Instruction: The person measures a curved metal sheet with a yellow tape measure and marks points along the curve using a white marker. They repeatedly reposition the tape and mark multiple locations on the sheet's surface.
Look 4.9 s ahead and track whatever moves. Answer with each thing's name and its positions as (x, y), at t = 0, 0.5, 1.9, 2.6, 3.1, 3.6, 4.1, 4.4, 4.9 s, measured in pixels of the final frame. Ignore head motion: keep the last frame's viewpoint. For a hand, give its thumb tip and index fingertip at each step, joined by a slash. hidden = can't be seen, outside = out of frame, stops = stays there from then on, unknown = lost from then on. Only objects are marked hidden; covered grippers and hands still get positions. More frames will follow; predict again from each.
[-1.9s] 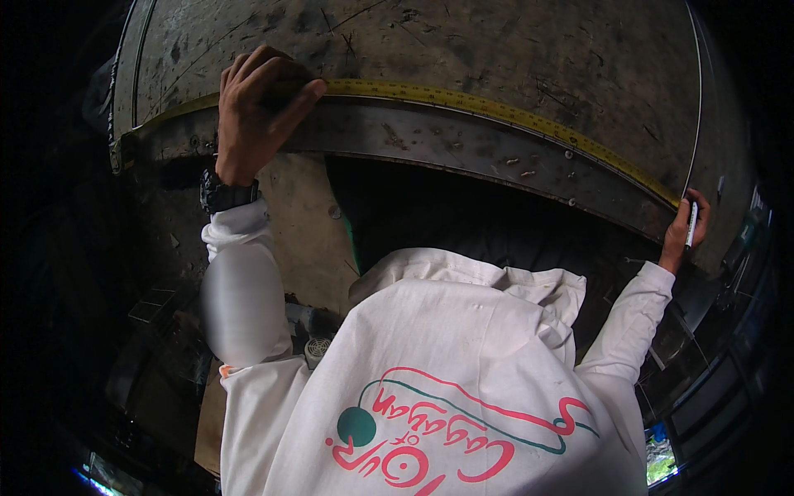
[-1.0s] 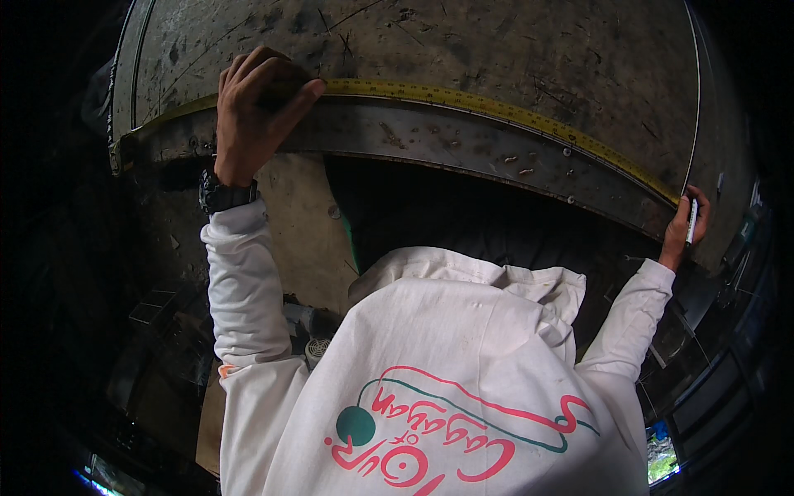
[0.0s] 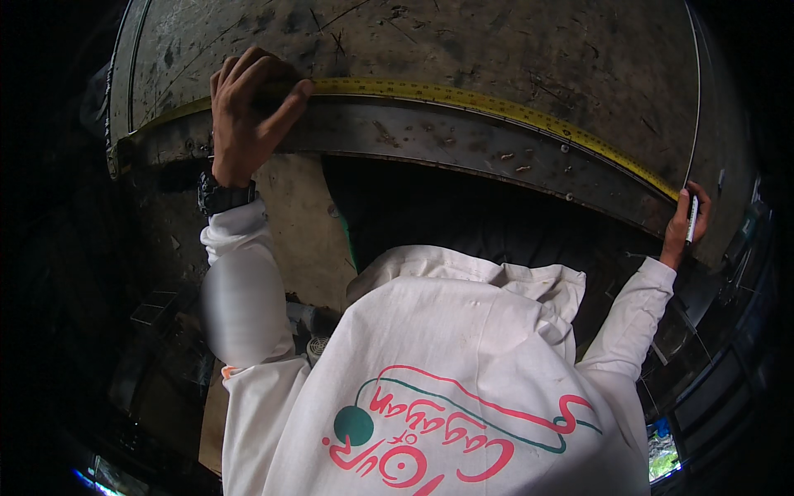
white marker: (692, 219) (692, 219) (694, 220) (695, 218) (695, 218) (477, 198) (472, 186) stops
right hand: (686, 189)/(690, 182) (686, 188)/(690, 181) (687, 191)/(692, 183) (687, 189)/(694, 181) (692, 192)/(697, 182) (438, 186)/(438, 170) (432, 173)/(439, 162) (441, 168)/(442, 153) (443, 169)/(445, 159)

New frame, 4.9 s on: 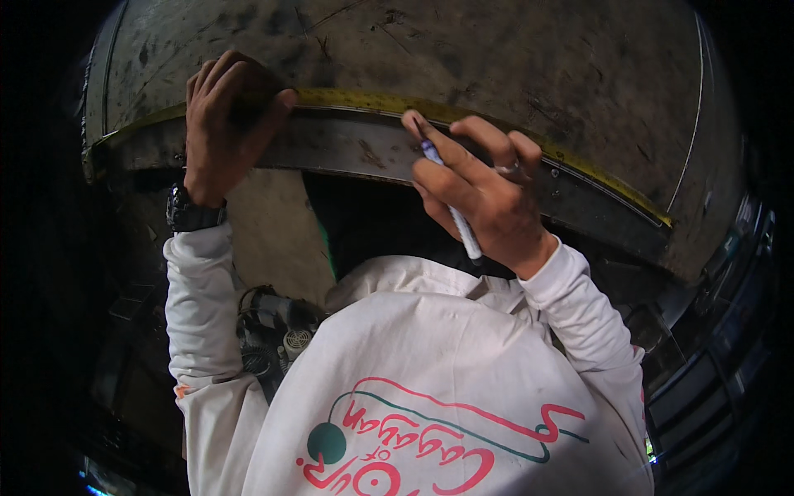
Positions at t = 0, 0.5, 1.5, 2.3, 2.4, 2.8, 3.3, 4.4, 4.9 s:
white marker: (453, 202) (480, 204) (486, 190) (479, 188) (484, 192) (547, 198) (496, 186) stops
right hand: (422, 185)/(424, 178) (450, 185)/(459, 185) (440, 165)/(465, 158) (433, 157)/(455, 154) (436, 163)/(458, 159) (514, 166)/(534, 148) (447, 162)/(461, 145) stops

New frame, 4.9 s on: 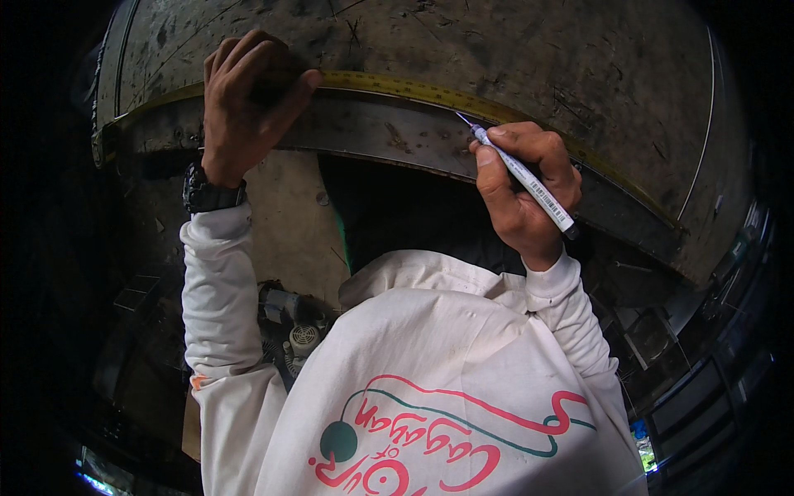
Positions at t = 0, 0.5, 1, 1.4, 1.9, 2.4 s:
yellow tape measure: (406, 88) (405, 88) (404, 87) (403, 86) (421, 83) (452, 56)
white marker: (525, 177) (527, 178) (522, 174) (520, 173) (589, 185) (691, 228)
left hand: (314, 77)/(294, 69) (313, 77)/(289, 69) (315, 77)/(290, 68) (314, 76)/(290, 68) (307, 71)/(290, 64) (290, 35)/(288, 24)
right hand: (481, 152)/(493, 139) (483, 154)/(495, 140) (474, 147)/(489, 131) (471, 146)/(484, 132) (552, 152)/(562, 129) (699, 212)/(706, 206)

